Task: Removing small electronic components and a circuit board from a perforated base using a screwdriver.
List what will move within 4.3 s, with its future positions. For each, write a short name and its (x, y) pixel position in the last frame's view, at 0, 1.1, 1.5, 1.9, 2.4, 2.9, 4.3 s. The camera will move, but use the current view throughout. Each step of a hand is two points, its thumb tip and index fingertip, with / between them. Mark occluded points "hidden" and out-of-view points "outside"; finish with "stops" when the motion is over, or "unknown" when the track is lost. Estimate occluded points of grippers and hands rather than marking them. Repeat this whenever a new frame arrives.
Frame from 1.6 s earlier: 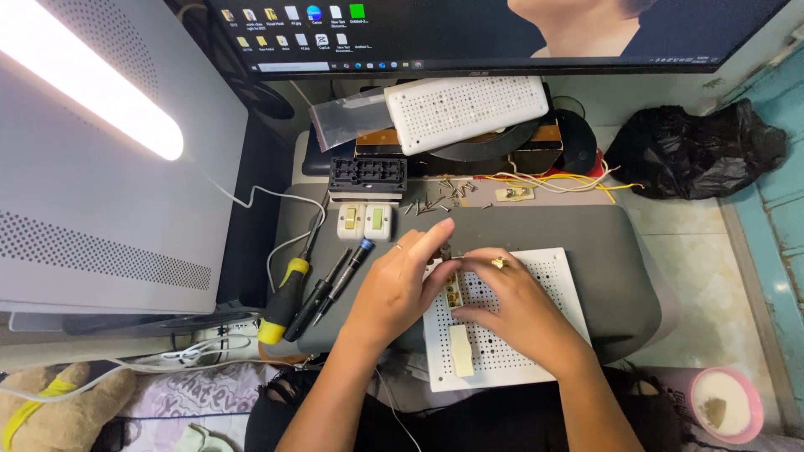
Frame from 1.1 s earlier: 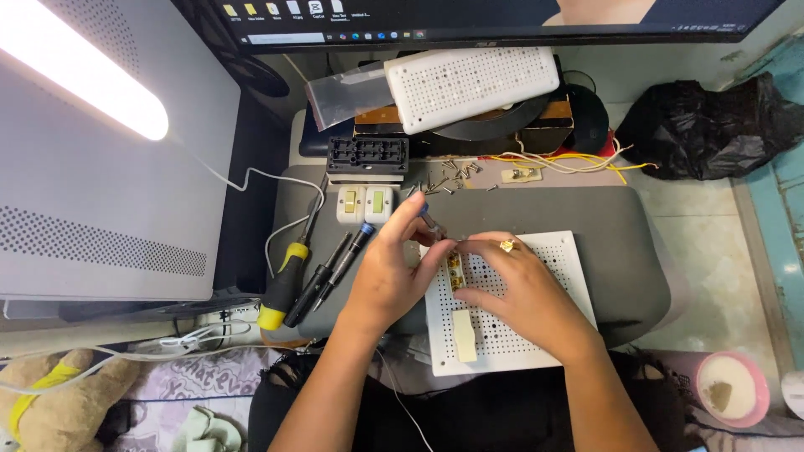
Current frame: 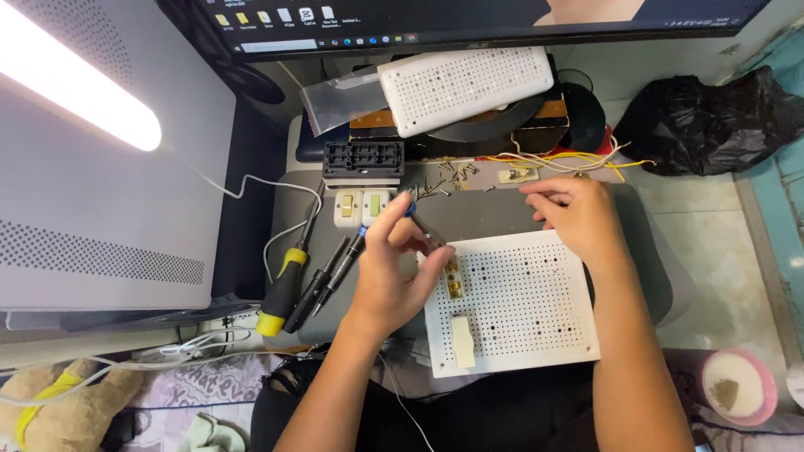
blue-capped precision screwdriver: (427, 230) (412, 227) (409, 226) (407, 226) (412, 235) (439, 242) hidden
left hand: (443, 248)/(401, 194) (422, 239)/(383, 178) (422, 240)/(374, 178) (418, 236)/(361, 175) (423, 246)/(384, 209) (442, 255)/(435, 217) (450, 252)/(463, 217)
right hand: (533, 203)/(524, 193) (533, 209)/(517, 184) (555, 217)/(523, 219) (541, 214)/(521, 203) (468, 283)/(449, 247) (470, 276)/(441, 244) (449, 298)/(450, 275)

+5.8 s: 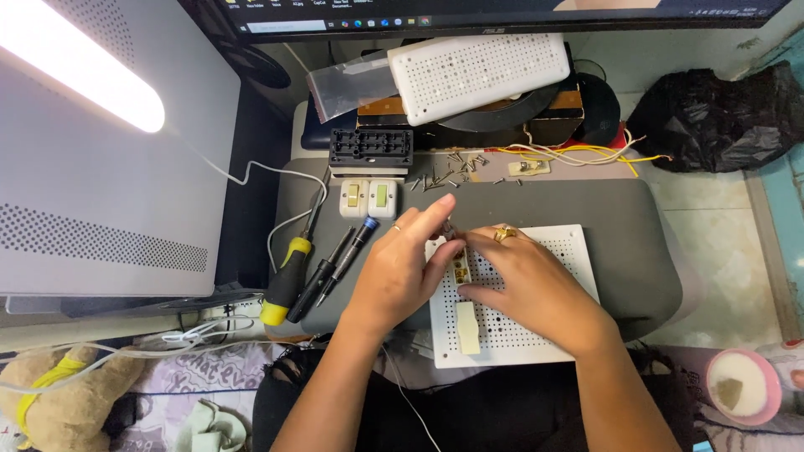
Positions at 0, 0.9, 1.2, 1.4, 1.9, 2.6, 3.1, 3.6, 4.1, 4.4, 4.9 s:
blue-capped precision screwdriver: (446, 230) (437, 231) (429, 229) (432, 225) (432, 225) (447, 238) (458, 240) hidden hidden hidden hidden
left hand: (453, 241)/(446, 198) (450, 244)/(418, 197) (442, 238)/(404, 193) (446, 235)/(410, 188) (447, 235)/(411, 186) (455, 257)/(443, 210) (459, 254)/(464, 214) (469, 264)/(484, 234) (475, 266)/(486, 245) (479, 264)/(482, 239) (472, 258)/(492, 234)
right hand: (461, 295)/(455, 244) (465, 265)/(457, 253) (505, 230)/(497, 234) (550, 203)/(546, 199) (535, 196)/(531, 186) (490, 290)/(474, 242) (471, 292)/(457, 242) (473, 291)/(465, 262) (464, 294)/(465, 259) stops

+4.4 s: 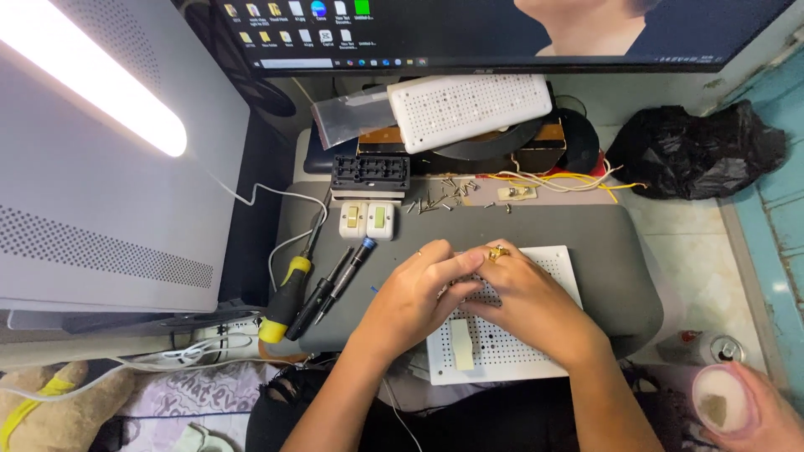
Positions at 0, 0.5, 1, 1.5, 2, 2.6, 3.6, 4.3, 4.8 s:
left hand: (471, 282)/(474, 258) (465, 276)/(483, 253) (472, 281)/(482, 249) (468, 278)/(483, 246) (464, 279)/(478, 246) (461, 275)/(476, 244) (455, 272)/(462, 232) (453, 272)/(472, 236) (462, 276)/(470, 239)

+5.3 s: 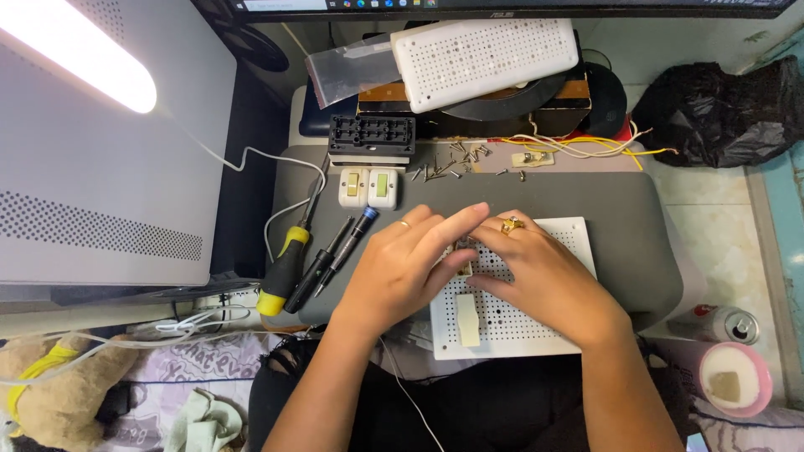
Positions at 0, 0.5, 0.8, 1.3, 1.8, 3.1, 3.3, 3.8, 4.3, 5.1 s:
left hand: (470, 248)/(482, 206) (470, 246)/(477, 203) (467, 243)/(469, 199) (468, 249)/(476, 209) (481, 262)/(496, 234) (471, 251)/(489, 218) (472, 254)/(487, 216) (469, 264)/(495, 249) (470, 258)/(497, 250) (472, 252)/(476, 219)
right hand: (474, 283)/(462, 237) (472, 281)/(461, 237) (471, 281)/(462, 241) (474, 285)/(459, 248) (465, 284)/(460, 250) (474, 283)/(469, 254) (470, 280)/(467, 255) (477, 279)/(466, 245) (473, 280)/(458, 237) (465, 275)/(466, 242)

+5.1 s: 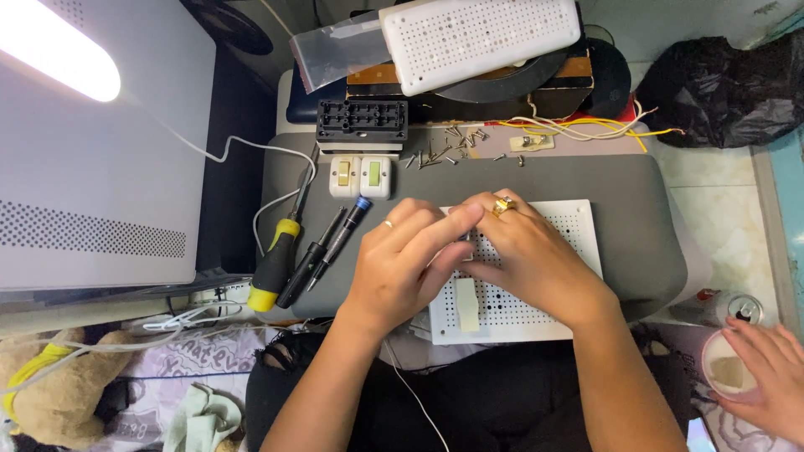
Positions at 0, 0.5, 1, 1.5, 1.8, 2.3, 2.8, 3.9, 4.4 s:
blue-capped precision screwdriver: (467, 234) (442, 214) (430, 213) (440, 210) (440, 208) (436, 212) (433, 211) (453, 217) (450, 217)
small metal screw: hidden hidden hidden hidden (496, 227) (509, 199) (522, 169) stops
left hand: (466, 244)/(470, 208) (447, 226)/(439, 184) (429, 220)/(403, 179) (440, 213)/(413, 168) (440, 210)/(418, 168) (434, 217)/(410, 171) (431, 215)/(405, 171) (452, 231)/(446, 198) (450, 230)/(440, 199)
right hand: (462, 265)/(462, 232) (459, 266)/(449, 217) (470, 240)/(475, 233) (513, 239)/(511, 220) (499, 234)/(500, 230) (542, 193)/(537, 193) (551, 193)/(536, 176) (467, 269)/(448, 207) (467, 268)/(444, 201)

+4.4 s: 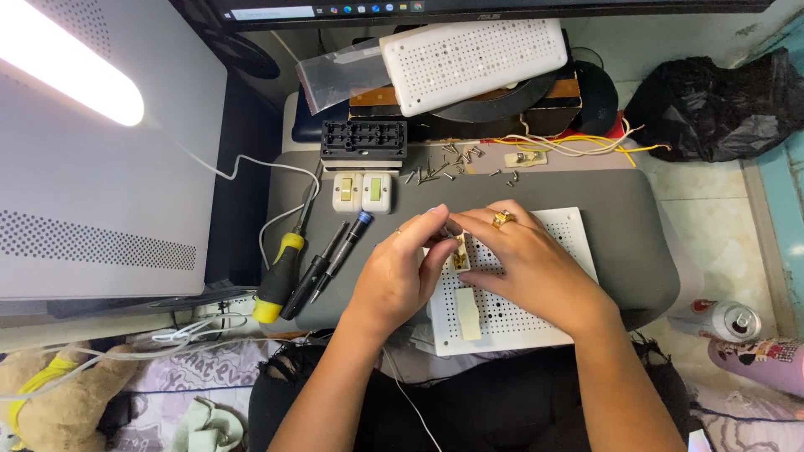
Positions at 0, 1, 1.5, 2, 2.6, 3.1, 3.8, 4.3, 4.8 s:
blue-capped precision screwdriver: (447, 230) (446, 228) (425, 228) (434, 225) (412, 220) (416, 219) (424, 222) (428, 220) (414, 218)
small metal screw: hidden hidden hidden (533, 178) (526, 183) (519, 187) stops
left hand: (447, 242)/(437, 213) (444, 241)/(432, 211) (422, 232)/(391, 197) (433, 229)/(407, 188) (407, 219)/(378, 176) (411, 219)/(382, 172) (420, 221)/(398, 175) (425, 223)/(407, 188) (408, 219)/(378, 183)
right hand: (464, 279)/(442, 214) (462, 281)/(453, 226) (472, 252)/(470, 248) (535, 185)/(534, 182) (513, 213)/(507, 197) (465, 243)/(465, 242) (460, 246)/(458, 242) (472, 248)/(467, 232) (459, 258)/(459, 252)

